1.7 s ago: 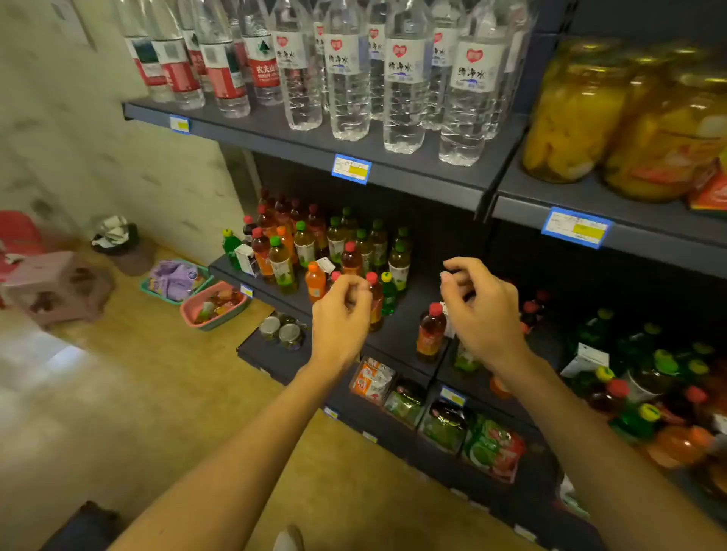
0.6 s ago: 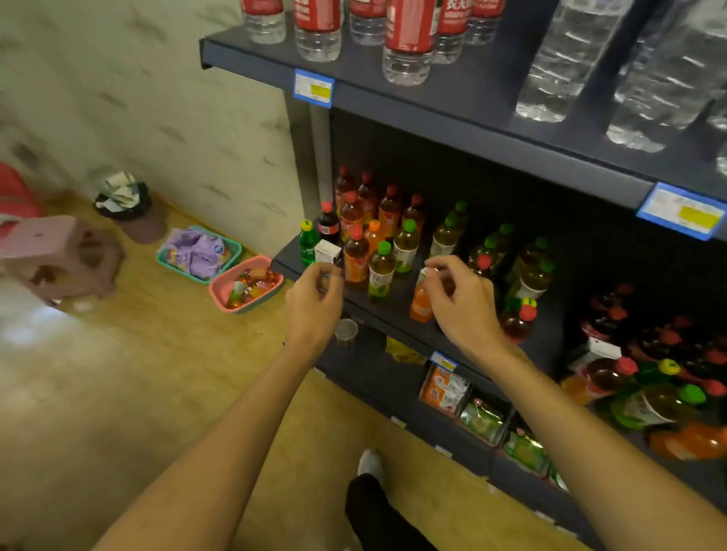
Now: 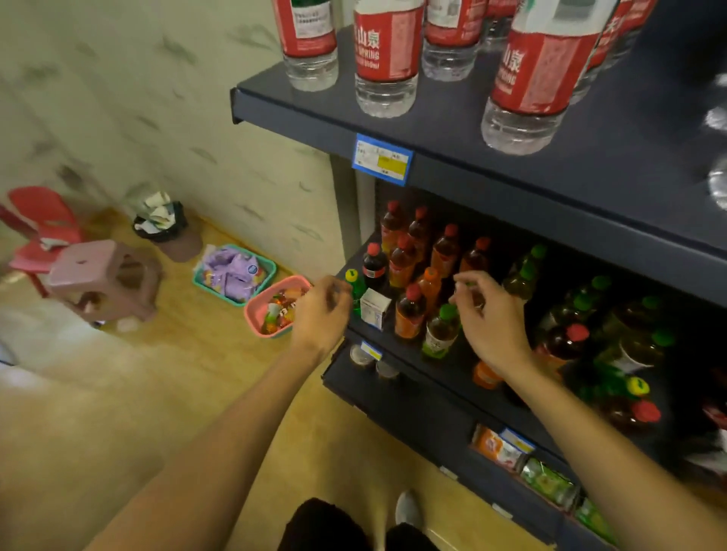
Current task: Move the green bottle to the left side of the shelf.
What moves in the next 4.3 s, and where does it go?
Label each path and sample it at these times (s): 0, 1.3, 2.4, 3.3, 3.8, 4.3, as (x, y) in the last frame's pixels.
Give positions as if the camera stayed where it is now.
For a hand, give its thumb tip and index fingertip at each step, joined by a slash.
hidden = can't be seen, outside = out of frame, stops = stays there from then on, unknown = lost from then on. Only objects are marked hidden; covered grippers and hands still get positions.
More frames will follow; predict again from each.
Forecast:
green soda bottle with yellow cap: (356, 291) (353, 296) (323, 310) (519, 516) outside outside
left hand: (342, 295)/(349, 292) (347, 282)/(355, 265) (334, 296)/(327, 284) (573, 538)/(560, 503) outside outside
right hand: (459, 286)/(452, 278) (397, 291)/(395, 285) (394, 279)/(391, 274) outside unknown

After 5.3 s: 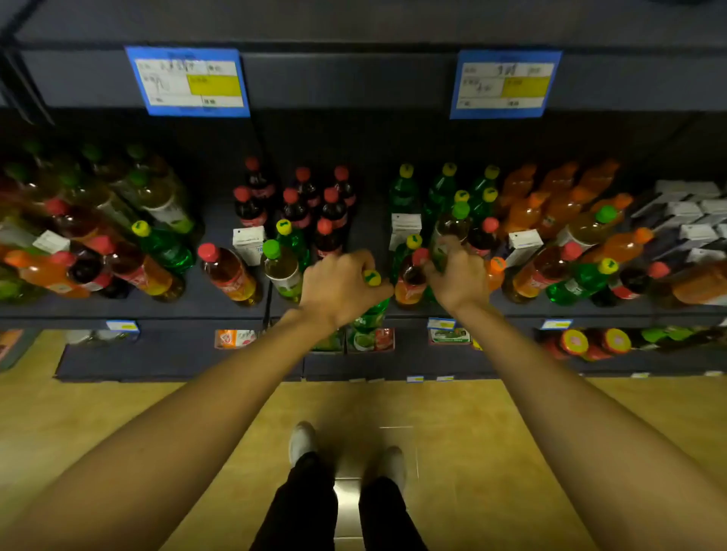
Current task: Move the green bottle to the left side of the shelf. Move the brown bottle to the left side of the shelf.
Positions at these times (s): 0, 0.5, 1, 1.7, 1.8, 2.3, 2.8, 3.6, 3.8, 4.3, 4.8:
green soda bottle with yellow cap: (370, 306) (360, 313) (381, 291) (410, 289) (408, 290) (410, 285) (412, 281) (412, 281) (412, 281) hidden hidden
brown iced tea bottle with red cap: (411, 279) (411, 282) (431, 320) (470, 349) (470, 351) (458, 351) (365, 351) (23, 391) outside outside outside
left hand: (391, 282)/(372, 271) (377, 287)/(359, 277) (403, 276)/(387, 269) (431, 280)/(423, 268) (427, 279)/(422, 267) (424, 286)/(424, 257) (316, 318)/(310, 312) outside outside outside outside
right hand: (426, 259)/(437, 238) (409, 260)/(422, 249) (440, 304)/(453, 297) (480, 345)/(492, 331) (481, 346)/(493, 330) (471, 341)/(485, 333) (351, 341)/(372, 323) outside outside outside outside

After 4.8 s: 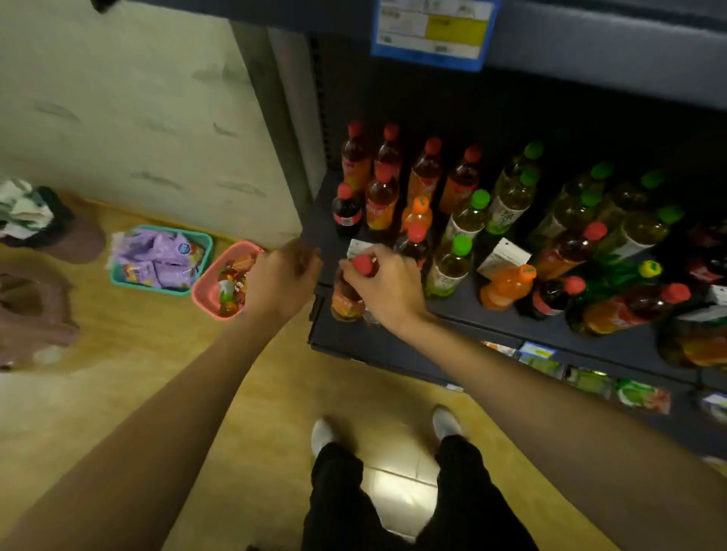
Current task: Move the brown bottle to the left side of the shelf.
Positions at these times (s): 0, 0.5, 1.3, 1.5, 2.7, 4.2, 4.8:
brown iced tea bottle with red cap: (351, 291) (324, 248) (336, 247) (336, 247) (324, 246) (324, 246) hidden
small white carton: (359, 249) (359, 249) (359, 249) (359, 249) (375, 264) outside outside
left hand: (314, 251)/(312, 257) (252, 248)/(243, 264) (274, 253)/(272, 268) (278, 252)/(275, 267) (358, 271)/(374, 244) outside outside
right hand: (344, 260)/(358, 269) (290, 216)/(310, 223) (308, 213)/(325, 220) (303, 214)/(325, 210) (419, 270)/(418, 266) outside outside

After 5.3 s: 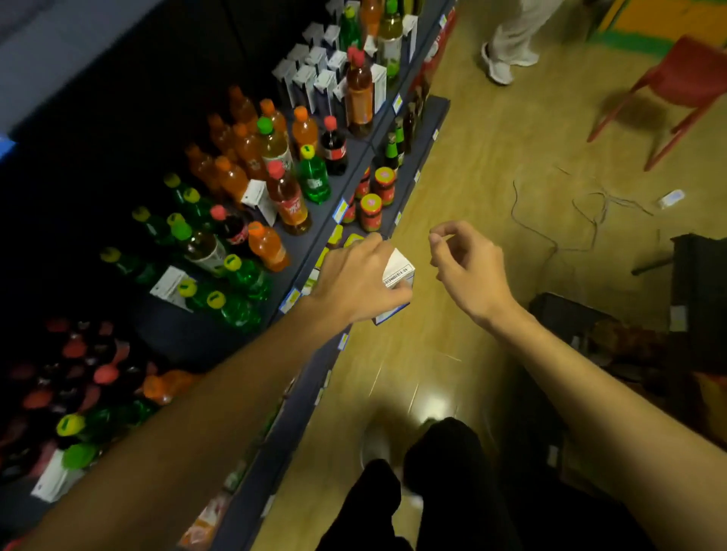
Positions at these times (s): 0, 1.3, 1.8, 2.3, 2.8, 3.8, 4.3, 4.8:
small white carton: (394, 284) (405, 64) (379, 73) (370, 80) (374, 81) (369, 101) (368, 99) (364, 107)
brown iced tea bottle with red cap: (359, 94) (359, 94) (357, 97) (362, 107) (411, 106) (430, 85) (430, 86) (415, 82)
left hand: (404, 284)/(384, 263) (417, 56)/(394, 53) (390, 59)/(367, 68) (379, 62)/(354, 67) (382, 67)/(360, 66) (375, 92)/(357, 83) (371, 91)/(356, 79) (381, 86)/(368, 86)
right hand: (432, 233)/(430, 240) (414, 23)/(412, 26) (356, 46)/(345, 38) (365, 67)/(362, 60) (407, 64)/(407, 56) (435, 36)/(431, 38) (435, 44)/(432, 35) (426, 37)/(421, 28)

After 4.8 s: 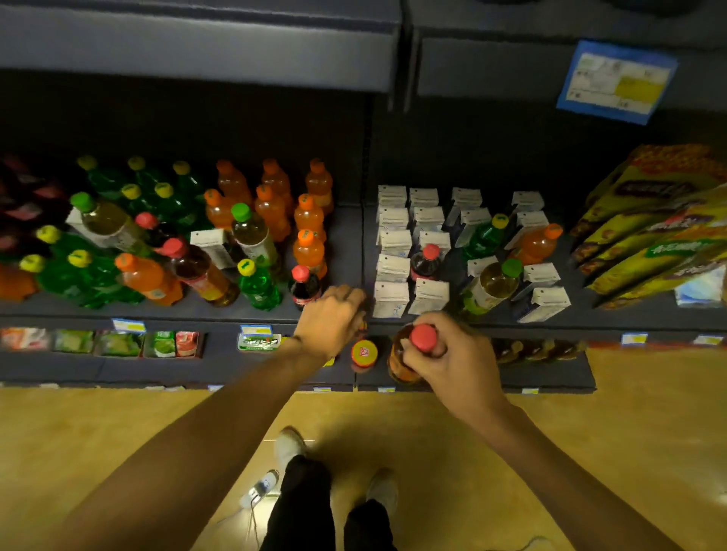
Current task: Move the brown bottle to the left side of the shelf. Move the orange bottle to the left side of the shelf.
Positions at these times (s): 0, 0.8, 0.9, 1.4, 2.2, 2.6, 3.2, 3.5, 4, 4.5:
brown iced tea bottle with red cap: (411, 352) outside outside outside outside outside outside outside outside outside
left hand: (359, 311)/(358, 296) outside outside outside outside outside outside outside outside outside
right hand: (401, 345)/(413, 333) outside outside outside outside outside outside outside outside outside

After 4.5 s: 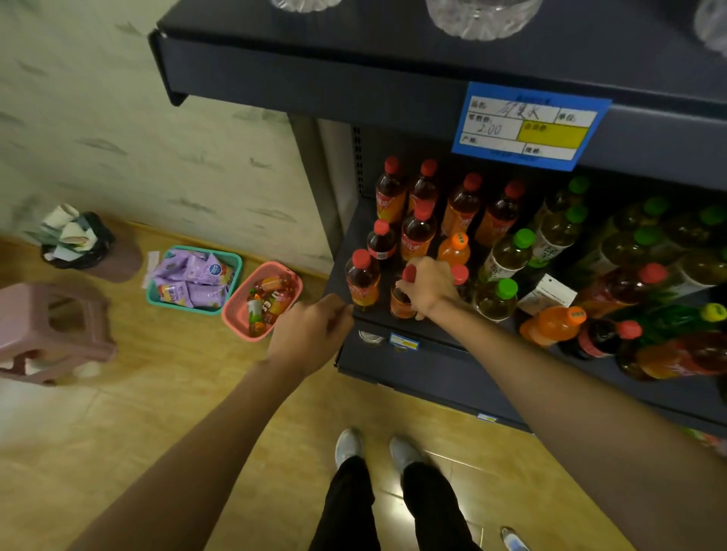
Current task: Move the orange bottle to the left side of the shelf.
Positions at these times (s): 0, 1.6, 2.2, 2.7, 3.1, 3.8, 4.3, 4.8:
small cola bottle with red cap: (381, 244) (381, 241) (298, 240) (453, 377) (640, 483) outside outside outside
left hand: (349, 308)/(335, 322) (385, 225)/(382, 212) (320, 225)/(294, 210) (484, 372)/(463, 353) (724, 517)/(689, 472) outside outside outside
right hand: (399, 282)/(406, 275) (462, 260)/(466, 248) (442, 264)/(438, 255) (580, 351)/(578, 340) outside outside outside outside

